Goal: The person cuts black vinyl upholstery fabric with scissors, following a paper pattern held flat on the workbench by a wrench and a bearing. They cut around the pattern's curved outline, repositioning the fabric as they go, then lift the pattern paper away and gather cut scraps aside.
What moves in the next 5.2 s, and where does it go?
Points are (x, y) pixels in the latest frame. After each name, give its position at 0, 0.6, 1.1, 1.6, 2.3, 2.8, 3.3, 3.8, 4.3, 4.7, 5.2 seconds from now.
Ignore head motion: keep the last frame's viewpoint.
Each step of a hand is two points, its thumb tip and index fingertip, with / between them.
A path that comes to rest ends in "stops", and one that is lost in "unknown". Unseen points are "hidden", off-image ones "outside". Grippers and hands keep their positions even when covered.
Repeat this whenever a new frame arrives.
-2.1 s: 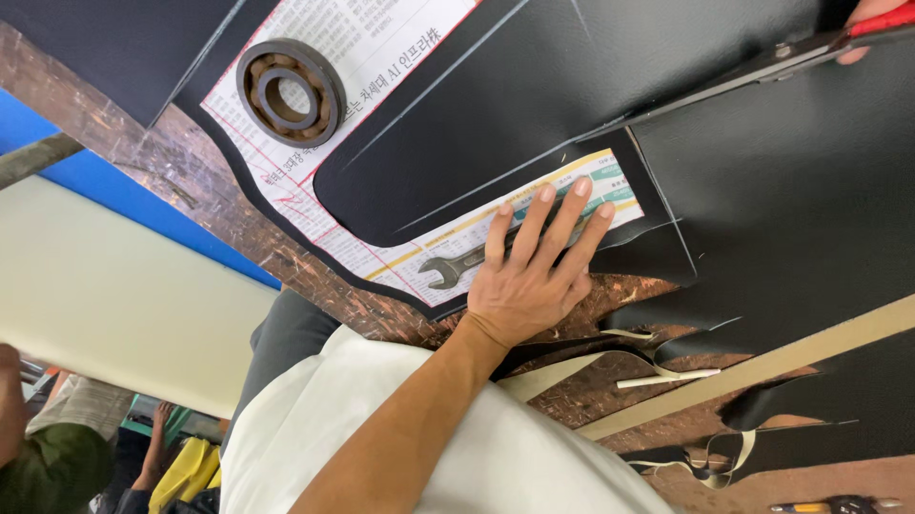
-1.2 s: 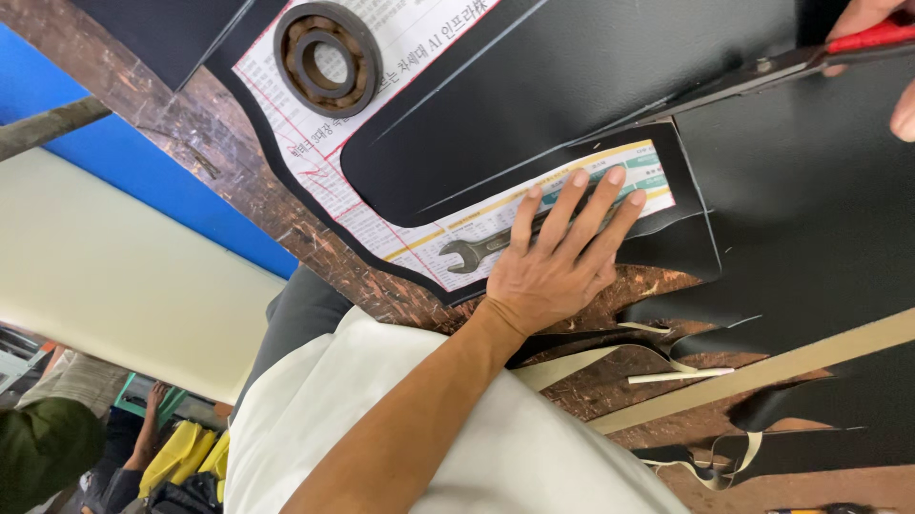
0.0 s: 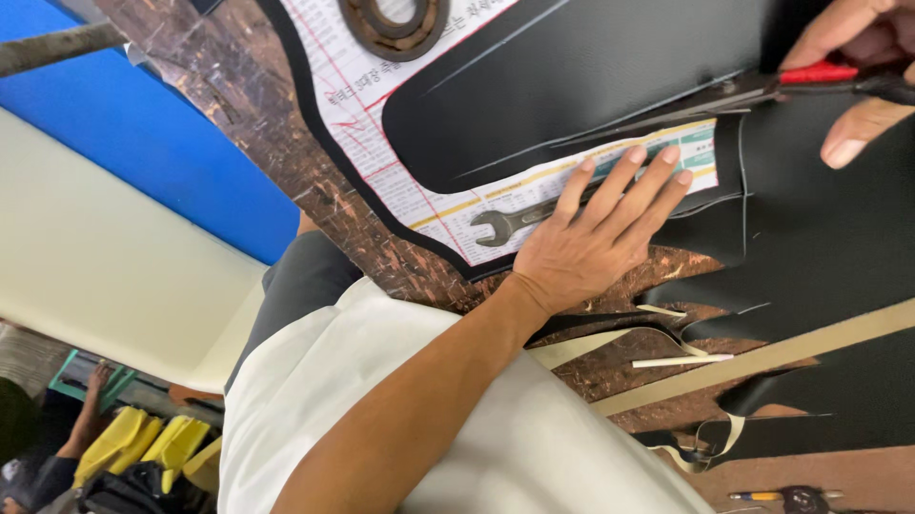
red and black handled scissors: (741, 93) (738, 88) (714, 96) (692, 101) (665, 111) (660, 120) (654, 126) (642, 137) (627, 156) (617, 175) (597, 195)
left hand: (639, 229)/(674, 179) (514, 255)/(516, 202) (493, 270)/(514, 205) (492, 263)/(506, 201) (509, 260)/(492, 203) (455, 224)/(442, 186) (425, 223)/(389, 170) stops
right hand: (796, 169)/(738, 101) (804, 163)/(747, 103) (785, 173)/(746, 115) (770, 162)/(730, 112) (739, 175)/(705, 120) (742, 168)/(707, 120) (729, 183)/(697, 140) (707, 200)/(685, 155) (688, 232)/(684, 164) (680, 258)/(687, 188) (637, 279)/(647, 228)

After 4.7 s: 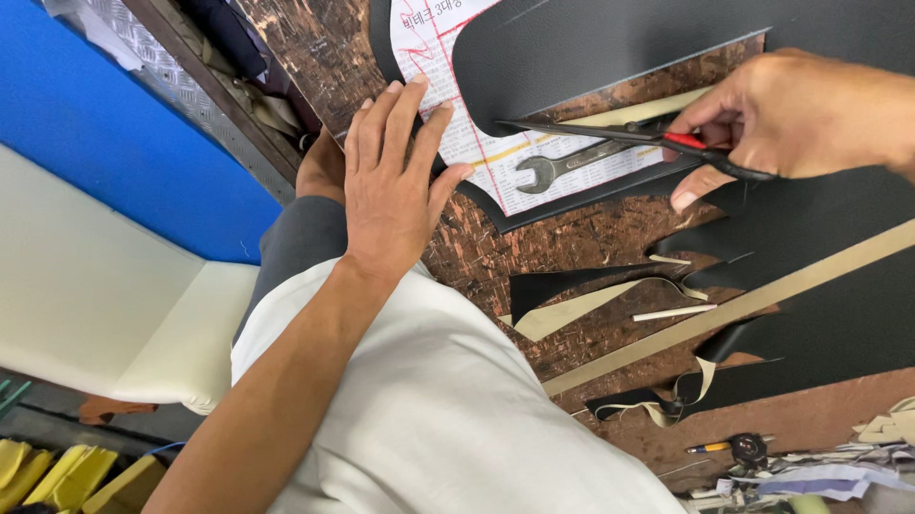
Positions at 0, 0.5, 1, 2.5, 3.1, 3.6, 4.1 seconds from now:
red and black handled scissors: (633, 136) (622, 151) (607, 172) (539, 201) (528, 195) (520, 191) (513, 186)
left hand: (469, 171)/(445, 110) (468, 170)/(445, 111) (469, 171)/(445, 110) (470, 173)/(435, 95) (474, 171)/(435, 84) (472, 172)/(435, 83) (420, 125)/(436, 82)
right hand: (694, 206)/(693, 149) (661, 224)/(662, 182) (625, 247)/(642, 216) (531, 281)/(545, 261) (512, 275)/(528, 252) (500, 271)/(516, 251) (490, 267)/(508, 250)

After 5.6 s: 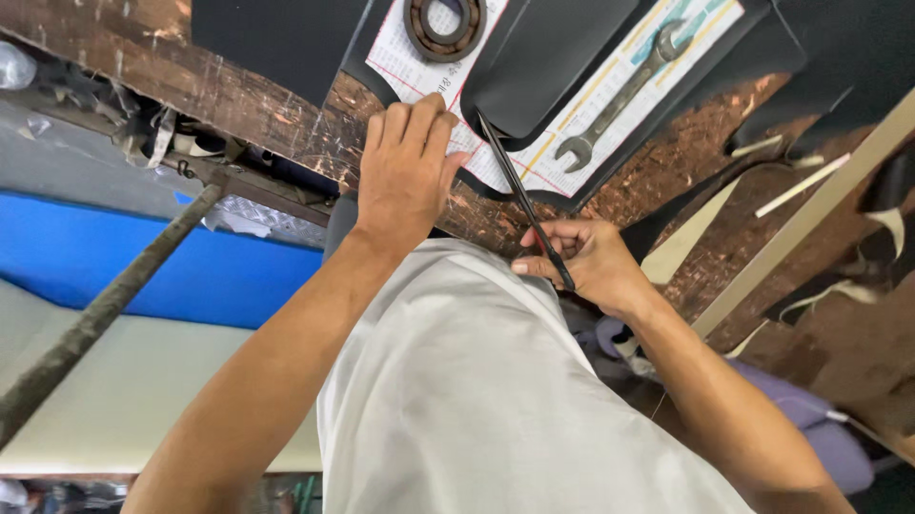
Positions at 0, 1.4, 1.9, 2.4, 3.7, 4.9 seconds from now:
red and black handled scissors: (520, 197) (465, 205) (453, 200) (449, 194) (439, 170) (451, 148)
left hand: (466, 161)/(454, 120) (410, 155)/(450, 123) (401, 152)/(442, 124) (393, 147)/(440, 124) (383, 125)/(432, 117) (385, 125)/(430, 116)
right hand: (517, 267)/(524, 253) (428, 266)/(441, 258) (408, 256)/(422, 248) (397, 245)/(412, 239) (375, 214)/(395, 211) (389, 186)/(408, 182)

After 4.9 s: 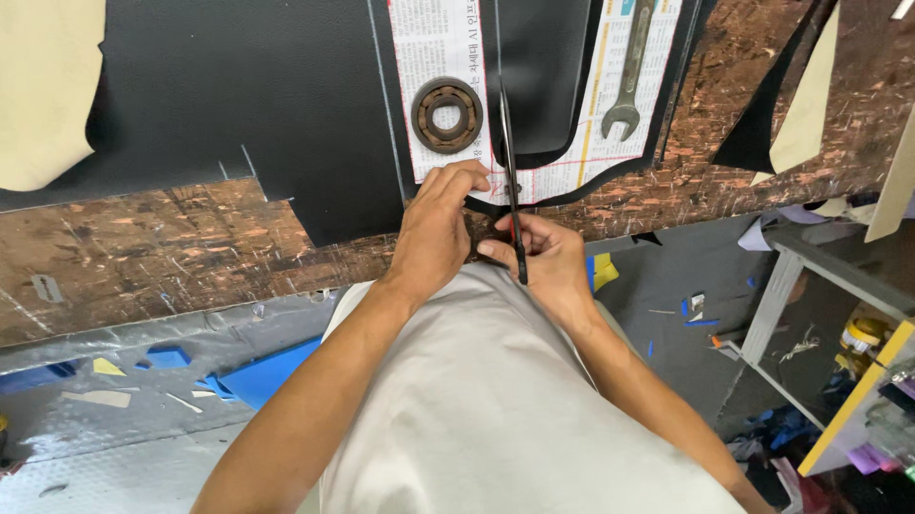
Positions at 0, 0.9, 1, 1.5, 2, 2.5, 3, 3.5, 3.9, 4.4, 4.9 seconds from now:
red and black handled scissors: (512, 186) (511, 169) (509, 165) (510, 150) (510, 134) (508, 106) (504, 83) (504, 56) (504, 36) (503, 33) (573, 5)
left hand: (454, 213)/(481, 187) (452, 215)/(481, 187) (450, 213)/(482, 186) (453, 213)/(484, 185) (456, 209)/(485, 184) (456, 208)/(485, 172) (456, 213)/(481, 190) (456, 212)/(482, 192) (456, 213)/(481, 191) (456, 209)/(480, 189) (476, 4)/outside
right hand: (483, 248)/(495, 232) (480, 232)/(491, 216) (480, 230)/(492, 213) (480, 216)/(492, 201) (478, 200)/(489, 187) (476, 175)/(487, 164) (474, 152)/(484, 139) (474, 125)/(486, 116) (470, 101)/(482, 96) (473, 99)/(483, 98) (589, 69)/(575, 71)

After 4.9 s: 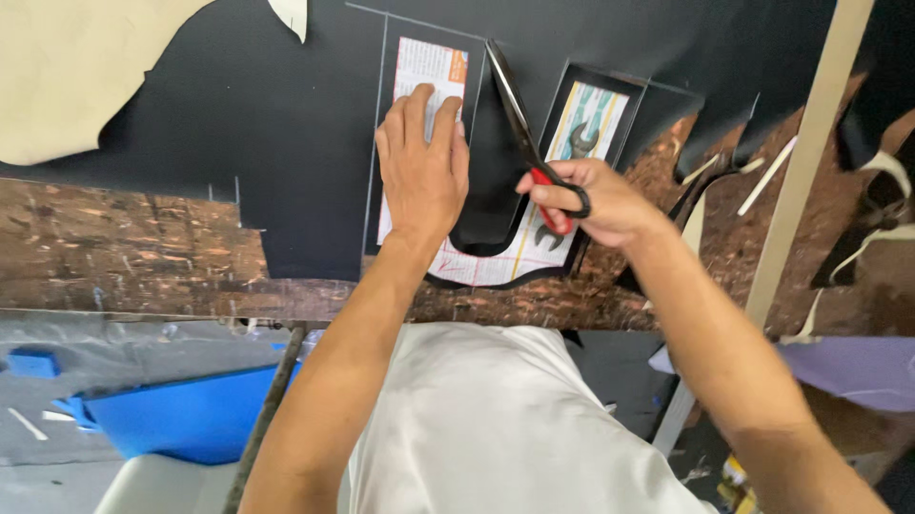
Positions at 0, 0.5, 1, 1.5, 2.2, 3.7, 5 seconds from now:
red and black handled scissors: (528, 147) (592, 66) (574, 68) (548, 61) (513, 48) (393, 332) (375, 261)
left hand: (457, 128)/(455, 96) (461, 120)/(448, 83) (459, 125)/(447, 90) (461, 124)/(447, 89) (461, 120)/(443, 90) (315, 227)/(322, 192) (310, 226)/(321, 191)
right hand: (531, 193)/(523, 191) (633, 117)/(618, 94) (619, 119)/(606, 100) (590, 115)/(578, 89) (549, 105)/(545, 79) (375, 392)/(382, 369) (337, 301)/(354, 289)

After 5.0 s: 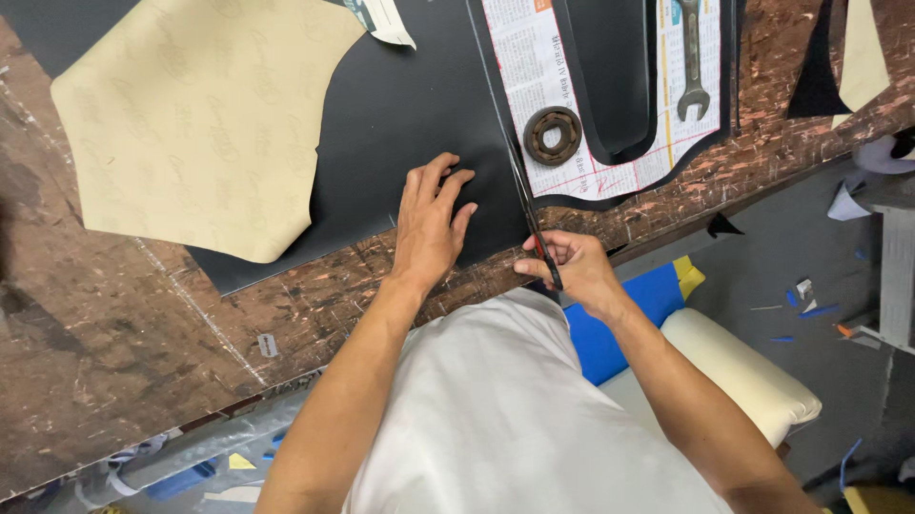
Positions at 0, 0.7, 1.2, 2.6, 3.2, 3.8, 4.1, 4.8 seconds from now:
red and black handled scissors: (532, 218) (524, 188) (517, 165) (502, 104) (561, 103) (763, 153) (892, 115) (904, 58)
rusty ball bearing: (552, 136) (552, 136) (552, 136) (552, 136) (552, 136) (570, 129) (559, 135) (835, 52)
left hand: (472, 210)/(470, 175) (472, 211)/(470, 174) (472, 209)/(470, 174) (472, 210)/(470, 176) (471, 206)/(469, 175) (591, 163)/(579, 122) (562, 151)/(547, 116) (810, 82)/(817, 24)
right hand: (518, 266)/(524, 252) (507, 246)/(518, 233) (497, 217)/(508, 206) (478, 152)/(489, 149) (542, 174)/(548, 157) (730, 191)/(730, 182) (856, 147)/(865, 135) (865, 123)/outside

